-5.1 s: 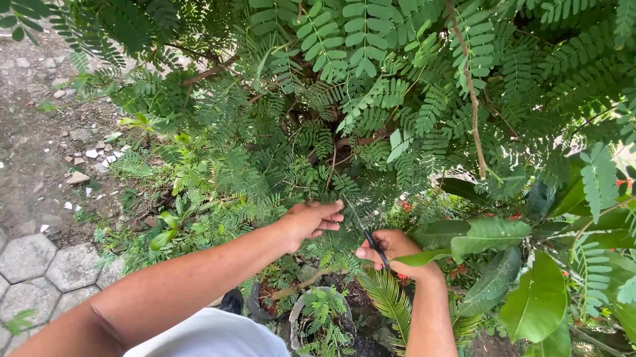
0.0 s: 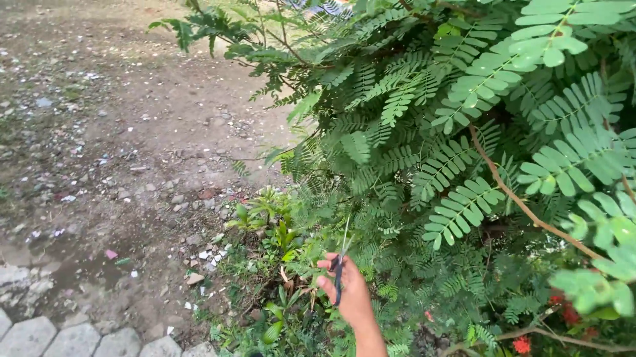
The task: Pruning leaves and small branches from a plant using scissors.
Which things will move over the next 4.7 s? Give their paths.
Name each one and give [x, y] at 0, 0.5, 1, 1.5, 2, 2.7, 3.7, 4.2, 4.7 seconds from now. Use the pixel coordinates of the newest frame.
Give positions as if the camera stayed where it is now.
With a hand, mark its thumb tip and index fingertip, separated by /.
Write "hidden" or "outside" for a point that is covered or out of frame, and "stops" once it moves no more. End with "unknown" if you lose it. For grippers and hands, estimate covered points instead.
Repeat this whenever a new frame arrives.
black-handled scissors: [340, 264] [365, 231] [368, 250] [370, 283] [404, 328] [579, 257] [545, 153] [542, 139] [562, 163]
green leafy sprig: hidden hidden hidden hidden hidden hidden [483, 168] [482, 165] [453, 188]
right hand: [316, 277]/[325, 255] [335, 254]/[344, 223] [338, 271]/[353, 242] [334, 289]/[351, 274] [372, 326]/[383, 312] [514, 284]/[537, 279] [519, 165]/[555, 190] [514, 148]/[546, 178] [536, 189]/[556, 210]

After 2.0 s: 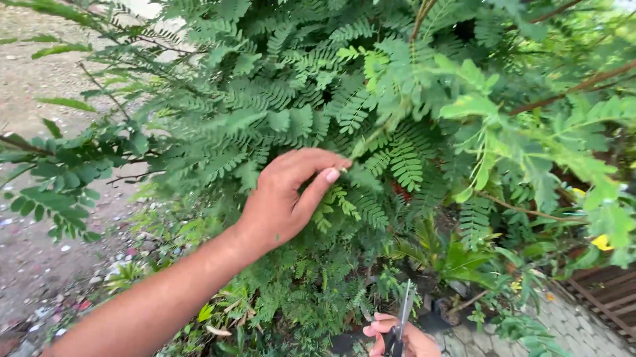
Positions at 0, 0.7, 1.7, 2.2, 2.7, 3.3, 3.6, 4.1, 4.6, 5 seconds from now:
black-handled scissors: [399, 327] [490, 234] [433, 168] [439, 168] [454, 178] [429, 250] [360, 276] [354, 252] [352, 247] [333, 236]
green leafy sprig: hidden hidden [393, 190] [395, 190] [406, 232] hidden hidden hidden hidden hidden
small dark green leaf sprig: hidden hidden hidden hidden hidden hidden hidden [258, 225] [280, 236] [279, 233]
left hand: [333, 177]/[344, 162] [431, 166]/[432, 187] [401, 176]/[386, 174] [403, 175]/[389, 179] [403, 265]/[402, 260] [257, 229]/[259, 231] [247, 205]/[209, 186] [278, 220]/[280, 218] [298, 231]/[289, 246] [294, 228]/[289, 242]
right hand: [382, 348]/[377, 328] [478, 276]/[474, 256] [431, 190]/[445, 187] [427, 182]/[454, 194] [455, 206]/[465, 210] [440, 302]/[428, 273] [365, 328]/[366, 297] [352, 293]/[355, 275] [352, 280]/[351, 267] [334, 265]/[334, 257]

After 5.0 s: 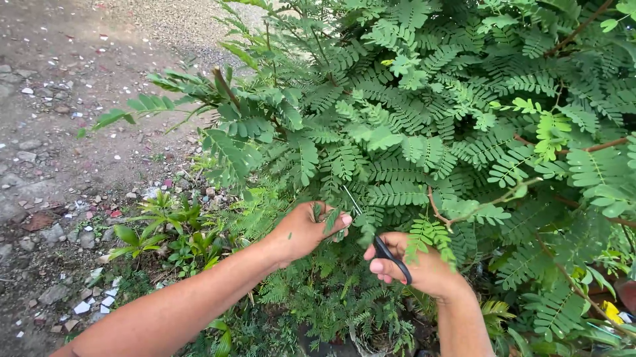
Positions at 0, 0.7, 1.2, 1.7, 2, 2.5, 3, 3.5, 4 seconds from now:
black-handled scissors: [378, 241] [382, 243] [387, 279] [367, 236] [344, 209] [340, 210] [350, 229] [355, 234] [344, 216]
left hand: [348, 219]/[336, 230] [344, 229]/[341, 235] [314, 182]/[323, 184] [321, 194]/[315, 190] [317, 190]/[305, 190] [315, 196]/[298, 194] [308, 192]/[312, 207] [310, 196]/[302, 216] [307, 198]/[306, 209]
right hand: [371, 268]/[370, 261] [374, 276]/[382, 271] [382, 316]/[381, 296] [352, 259]/[355, 253] [333, 227]/[333, 224] [329, 230]/[333, 225] [347, 253]/[343, 244] [349, 256]/[345, 245] [340, 238]/[335, 231]

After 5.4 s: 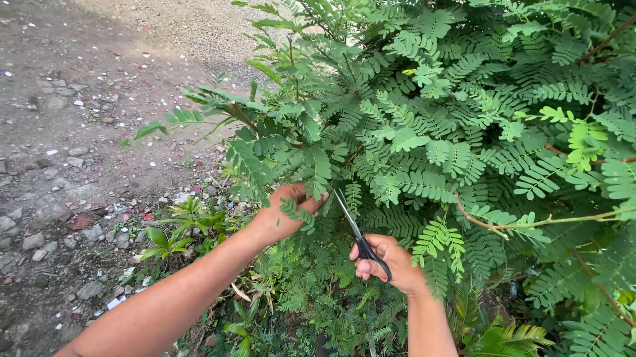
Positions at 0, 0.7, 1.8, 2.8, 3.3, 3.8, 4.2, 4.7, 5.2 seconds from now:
black-handled scissors: [361, 240] [353, 215] [314, 287] [293, 274] [303, 320] [299, 277] [303, 263] [303, 255] [310, 248]
small feathery leaf frond: [297, 213] [295, 202] [262, 228] [257, 250] stops
left hand: [322, 199]/[314, 214] [317, 193]/[317, 206] [269, 238]/[276, 220] [270, 248]/[262, 264] [273, 257]/[278, 243] [306, 220]/[295, 225] [299, 225]/[293, 228] [294, 233]/[289, 221] [288, 231]/[284, 235]
right hand: [357, 268]/[354, 257] [344, 236]/[346, 228] [304, 302]/[300, 297] [282, 289]/[287, 289] [291, 339]/[291, 332] [285, 283]/[284, 283] [290, 261]/[287, 270] [293, 256]/[291, 264] [300, 248]/[300, 258]

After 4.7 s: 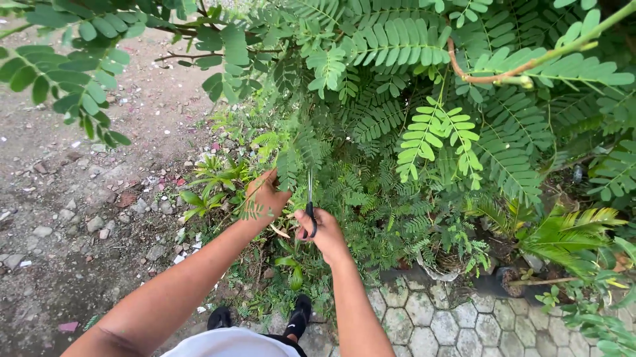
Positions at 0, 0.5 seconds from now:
left hand: [289, 188]/[283, 176] [286, 187]/[284, 191]

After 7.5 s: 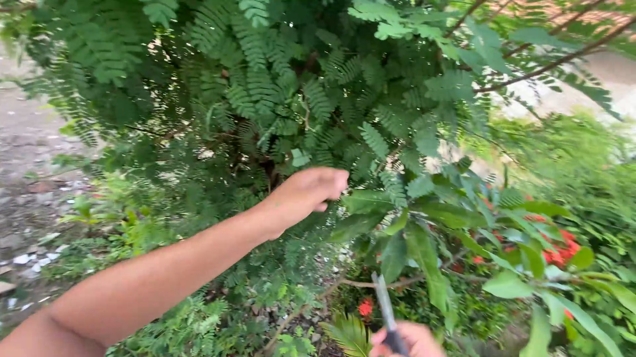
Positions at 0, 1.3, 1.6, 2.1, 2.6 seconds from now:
black-handled scissors: [390, 327] [408, 222] [395, 225] [405, 216] [385, 207]
left hand: [340, 182]/[344, 177] [355, 186]/[360, 186] [358, 190]/[361, 192] [356, 197]/[358, 196] [356, 200]/[357, 198]
right hand: outside/[379, 338] [402, 250]/[407, 248] [384, 248]/[387, 247] [396, 234]/[391, 239] [386, 210]/[372, 223]

